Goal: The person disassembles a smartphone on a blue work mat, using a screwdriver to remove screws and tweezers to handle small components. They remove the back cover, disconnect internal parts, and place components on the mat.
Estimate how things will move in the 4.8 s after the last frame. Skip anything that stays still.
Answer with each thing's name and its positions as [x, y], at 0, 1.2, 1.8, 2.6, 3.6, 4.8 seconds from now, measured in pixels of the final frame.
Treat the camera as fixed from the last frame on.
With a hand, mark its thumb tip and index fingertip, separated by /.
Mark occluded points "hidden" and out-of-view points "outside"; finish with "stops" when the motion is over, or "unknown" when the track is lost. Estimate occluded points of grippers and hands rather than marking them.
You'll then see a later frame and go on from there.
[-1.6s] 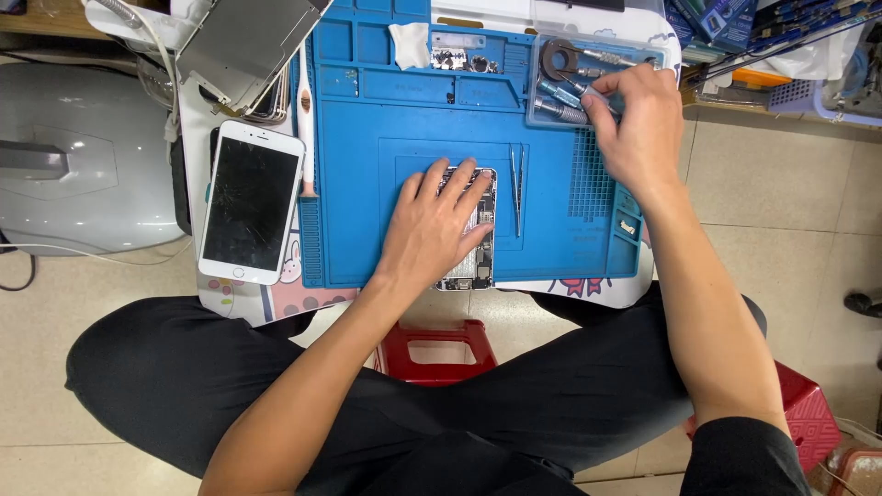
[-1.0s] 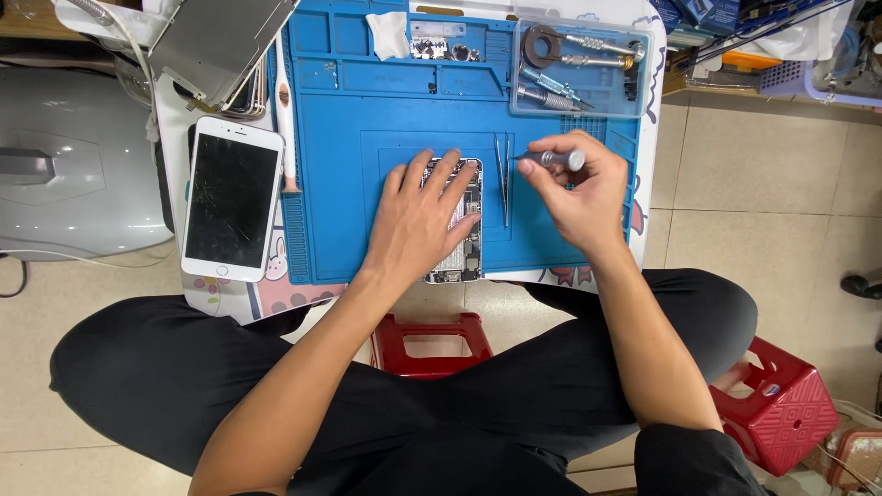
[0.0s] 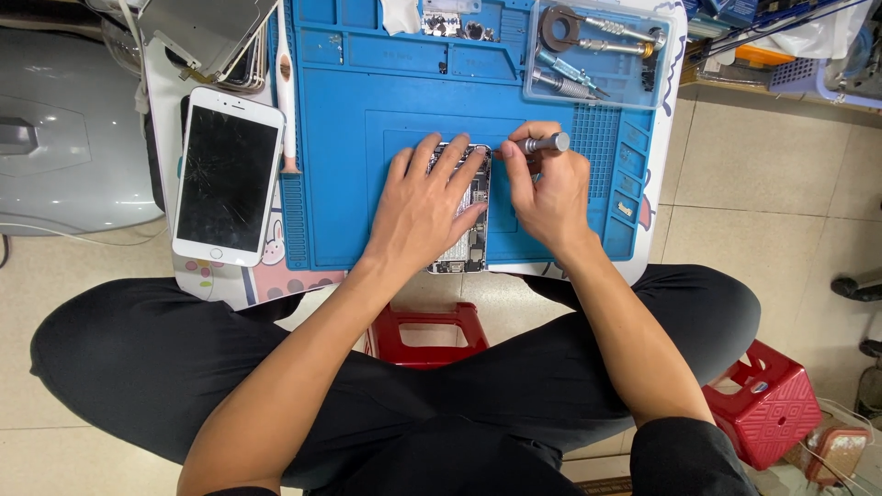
grey precision screwdriver: [537, 143] [534, 144] [524, 140] [507, 143] [520, 148] [526, 144]
right hand: [510, 143]/[518, 142] [508, 144]/[514, 141] [492, 141]/[515, 111] [519, 119]/[499, 110] [527, 144]/[515, 145] [504, 138]/[520, 127]

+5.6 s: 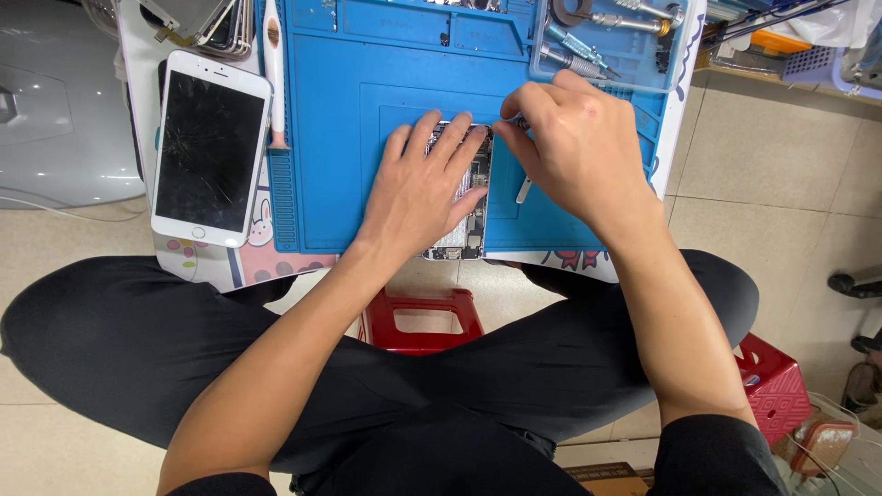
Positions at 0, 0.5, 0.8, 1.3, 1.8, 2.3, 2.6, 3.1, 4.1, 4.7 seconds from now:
grey precision screwdriver: [522, 123] [523, 124] [520, 128] [524, 125] [513, 126] [517, 125] [519, 124] [522, 122] [550, 102] [529, 102]
right hand: [502, 118]/[522, 113] [497, 122]/[529, 122] [503, 126]/[521, 125] [495, 127]/[534, 126] [508, 128]/[508, 106] [510, 123]/[522, 120] [498, 129]/[527, 126] [497, 119]/[524, 123] [519, 111]/[532, 109] [500, 111]/[497, 115]

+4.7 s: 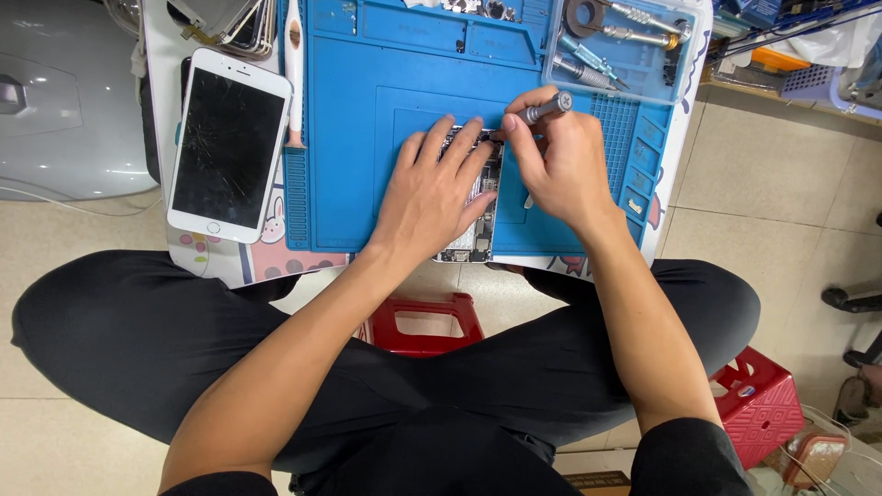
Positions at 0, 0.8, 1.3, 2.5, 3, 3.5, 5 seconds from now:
grey precision screwdriver: [542, 110] [529, 118] [530, 109] [543, 103] [480, 103] [480, 104] [490, 104]
left hand: [497, 192]/[488, 143] [496, 192]/[487, 143] [495, 192]/[490, 139] [419, 114]/[411, 107] [419, 116]/[407, 103] [418, 117]/[407, 102] [426, 119]/[416, 108]
right hand: [513, 118]/[510, 122] [502, 122]/[502, 122] [504, 118]/[503, 120] [506, 100]/[508, 97] [450, 105]/[452, 92] [452, 106]/[453, 93] [460, 109]/[461, 96]

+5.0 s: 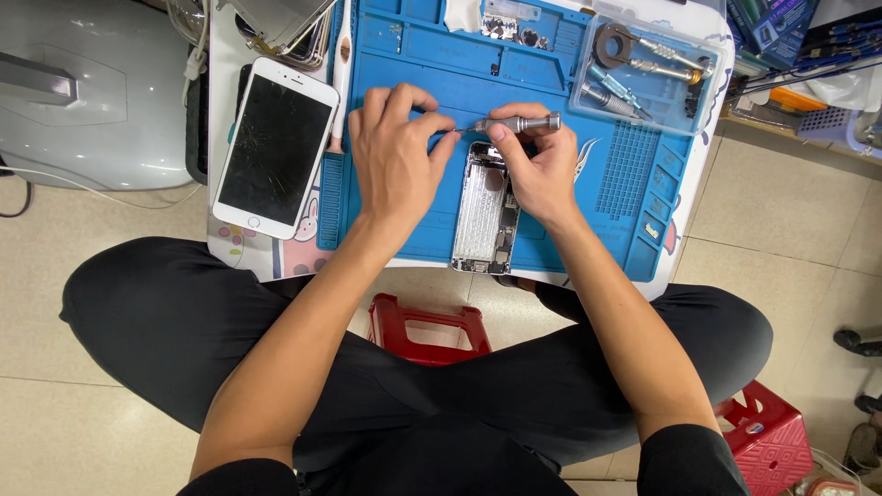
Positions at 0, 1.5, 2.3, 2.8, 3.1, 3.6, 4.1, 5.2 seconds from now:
grey precision screwdriver: [521, 124] [521, 123] [572, 130] [562, 135] [560, 134] [551, 137] [550, 142] [529, 145]
left hand: [458, 134]/[450, 123] [458, 133]/[450, 115] [491, 176]/[488, 147] [492, 177]/[489, 146] stops
right hand: [493, 126]/[493, 115] [496, 123]/[495, 114] [542, 133]/[542, 131] [533, 140]/[536, 135] [530, 140]/[533, 135] [526, 142]/[533, 140] [522, 124]/[539, 119] [536, 113]/[535, 111]

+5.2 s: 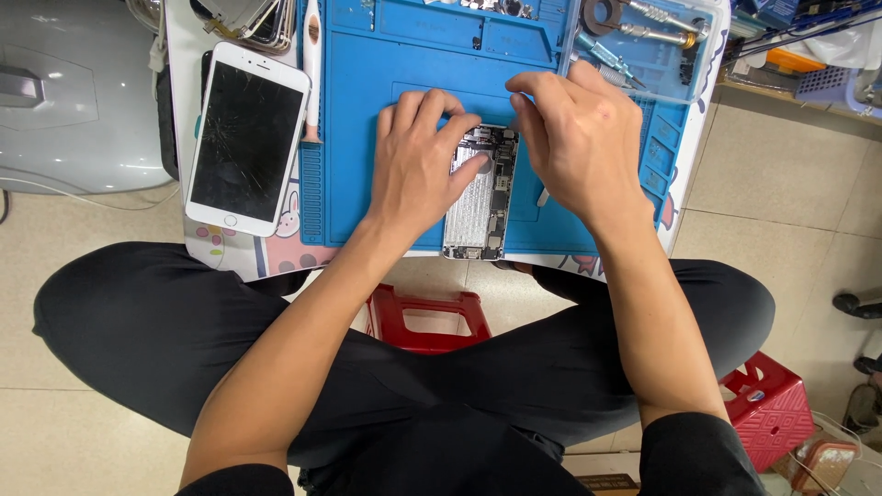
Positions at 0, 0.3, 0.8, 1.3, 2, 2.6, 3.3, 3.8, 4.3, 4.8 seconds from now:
grey precision screwdriver: [515, 125] [518, 123] [515, 124] [654, 57] [660, 46] [649, 52] [639, 64] [631, 60] stops
left hand: [485, 156]/[474, 121] [485, 157]/[474, 122] [485, 157]/[474, 122] [483, 154]/[490, 125] [456, 152]/[507, 134] [461, 155]/[507, 139] [458, 157]/[509, 129] [481, 162]/[502, 143] [481, 159]/[487, 127] [481, 158]/[486, 129]
right hand: [522, 90]/[521, 87] [536, 94]/[519, 79] [525, 98]/[512, 84] [688, 49]/[673, 37] [690, 63]/[679, 38] [678, 67]/[670, 46] [659, 82]/[657, 67] [545, 150]/[540, 132] [515, 150]/[512, 140] [510, 149]/[510, 133]

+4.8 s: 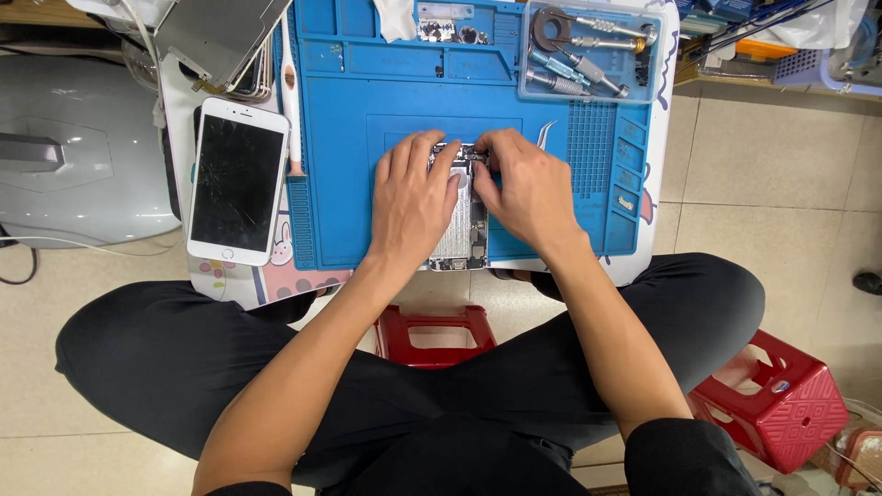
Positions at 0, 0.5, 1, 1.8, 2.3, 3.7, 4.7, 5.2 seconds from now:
opened phone chassis: [459, 207] [459, 207] [452, 204] [328, 148] [338, 149] stops
phone screen assembly with metal backplate: [220, 28] [220, 28] [220, 28] [220, 28] [220, 28] [452, 140] [461, 179] [464, 173]
left hand: [455, 174]/[456, 146] [453, 174]/[459, 140] [435, 165]/[455, 136] [447, 206]/[447, 209] [437, 209]/[406, 216] [427, 157]/[389, 129] [422, 162]/[413, 123] [414, 207]/[411, 147]
right hand: [478, 163]/[477, 148] [495, 187]/[511, 201] [474, 215]/[489, 233] [341, 163]/[368, 176] [285, 70]/[302, 59] [447, 201]/[459, 128] [479, 213]/[478, 152] [480, 213]/[480, 147]

